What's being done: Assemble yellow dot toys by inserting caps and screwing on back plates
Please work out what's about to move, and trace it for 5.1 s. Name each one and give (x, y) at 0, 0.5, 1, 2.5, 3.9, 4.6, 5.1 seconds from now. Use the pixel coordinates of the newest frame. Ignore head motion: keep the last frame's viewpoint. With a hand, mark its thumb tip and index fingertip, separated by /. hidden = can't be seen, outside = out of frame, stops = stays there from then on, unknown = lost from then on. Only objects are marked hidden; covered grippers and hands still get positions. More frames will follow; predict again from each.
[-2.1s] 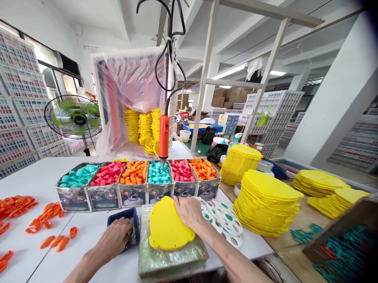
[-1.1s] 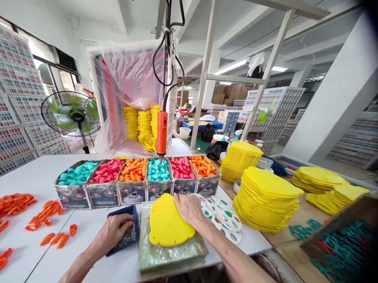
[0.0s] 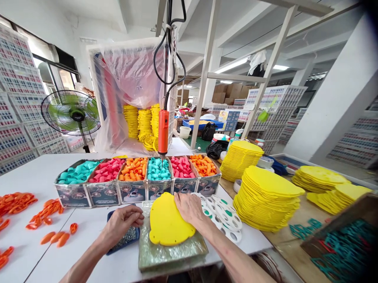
left hand: (143, 212)/(143, 215) (150, 204)/(148, 207) (154, 199)/(153, 202) (165, 189)/(163, 196) (171, 199)/(168, 206) (174, 204)/(171, 214) (175, 204)/(171, 212)
right hand: (177, 194)/(179, 203) (177, 193)/(179, 202) (176, 193)/(179, 202) (174, 193)/(177, 198) (172, 200)/(169, 203) (181, 202)/(178, 207) (187, 175)/(187, 166)

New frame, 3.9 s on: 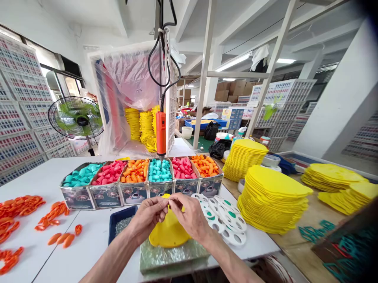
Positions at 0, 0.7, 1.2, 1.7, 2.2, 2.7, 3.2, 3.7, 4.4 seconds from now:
orange electric screwdriver: (161, 134) (161, 134) (161, 134) (162, 134) (174, 151) (176, 153) (172, 155) (170, 155) (169, 158)
left hand: (170, 201)/(167, 208) (172, 206)/(170, 216) (173, 206)/(171, 214) (168, 202)/(167, 210) (170, 205)/(169, 209) (170, 208)/(170, 210) (168, 211)/(170, 217) (170, 216)/(174, 220) (170, 216)/(174, 220)
right hand: (171, 201)/(168, 204) (180, 204)/(177, 208) (186, 176)/(186, 167) (150, 129)/(156, 125) (162, 139)/(167, 138) (165, 142)/(168, 141) (162, 147)/(167, 145) (161, 147)/(165, 147) (160, 152)/(164, 150)

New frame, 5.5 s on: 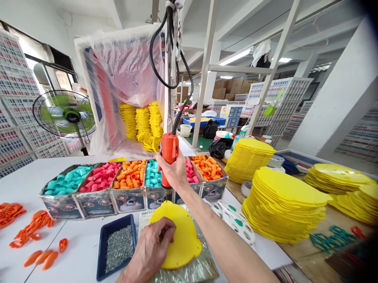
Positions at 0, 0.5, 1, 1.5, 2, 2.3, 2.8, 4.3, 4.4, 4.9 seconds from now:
orange electric screwdriver: (169, 160) (180, 162) (180, 168) (179, 169) (179, 168) (179, 169) (186, 165) (183, 165) stops
left hand: (171, 229)/(175, 235) (170, 225)/(171, 229) (170, 226)/(168, 228) (168, 226)/(166, 228) (167, 225)/(166, 225) (168, 225)/(167, 225) (169, 226)/(168, 227) (174, 236)/(177, 235) (174, 236)/(177, 234) (174, 233)/(176, 233)
right hand: (157, 155)/(163, 153) (164, 152)/(172, 152) (163, 158)/(169, 158) (162, 158)/(168, 159) (162, 158)/(168, 158) (162, 159)/(167, 159) (172, 157)/(178, 157) (169, 159)/(174, 158) stops

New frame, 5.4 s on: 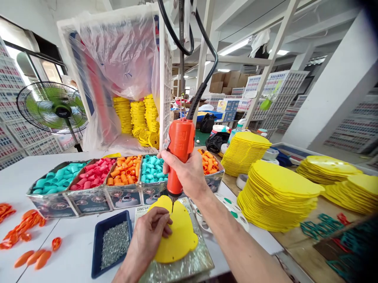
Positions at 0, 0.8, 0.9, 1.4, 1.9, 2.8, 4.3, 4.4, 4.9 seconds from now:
orange electric screwdriver: (179, 158) (180, 159) (182, 159) (181, 160) (182, 162) (184, 159) stops
right hand: (162, 151)/(166, 150) (163, 152)/(167, 151) (163, 151)/(167, 150) (163, 152)/(167, 150) (164, 154)/(168, 152) stops

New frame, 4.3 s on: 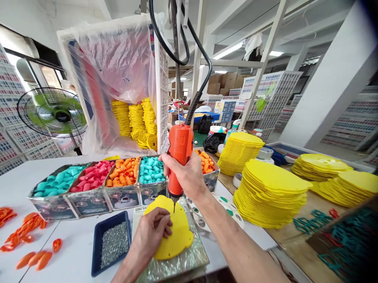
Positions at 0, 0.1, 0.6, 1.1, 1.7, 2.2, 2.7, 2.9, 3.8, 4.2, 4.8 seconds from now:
orange electric screwdriver: (178, 160) (178, 161) (177, 162) (176, 162) (187, 170) (193, 175) (194, 178) (194, 179) (193, 180) (194, 180) (196, 178)
right hand: (162, 155)/(166, 154) (161, 155)/(165, 153) (160, 156)/(165, 157) (159, 156)/(163, 158) (170, 165)/(174, 164) (175, 172)/(178, 169) (177, 175)/(179, 169) (177, 176)/(180, 167) (175, 178)/(178, 173) (176, 177)/(181, 177) (178, 175)/(183, 171)

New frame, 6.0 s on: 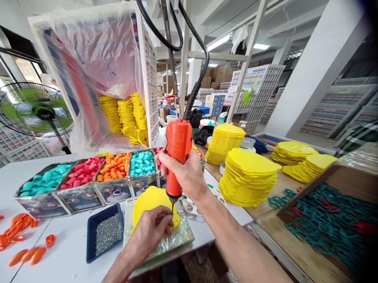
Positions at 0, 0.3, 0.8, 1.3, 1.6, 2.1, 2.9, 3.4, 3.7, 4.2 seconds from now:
orange electric screwdriver: (177, 159) (176, 160) (176, 162) (177, 163) (178, 165) (176, 166) (175, 167) (175, 166) (175, 166) (178, 157)
left hand: (172, 217)/(175, 222) (173, 218)/(176, 224) (173, 216)/(176, 225) (170, 213)/(173, 216) (168, 210)/(169, 214) (168, 211)/(170, 215) (168, 211)/(170, 215) (168, 211)/(170, 215) (168, 211)/(170, 215) (174, 212)/(176, 215)
right hand: (158, 154)/(164, 155) (158, 156)/(163, 155) (158, 158)/(162, 158) (159, 159)/(165, 158) (161, 162)/(166, 160) (159, 163)/(164, 162) (159, 164)/(163, 162) (158, 162)/(163, 158) (157, 163)/(162, 161) (161, 155)/(165, 153)

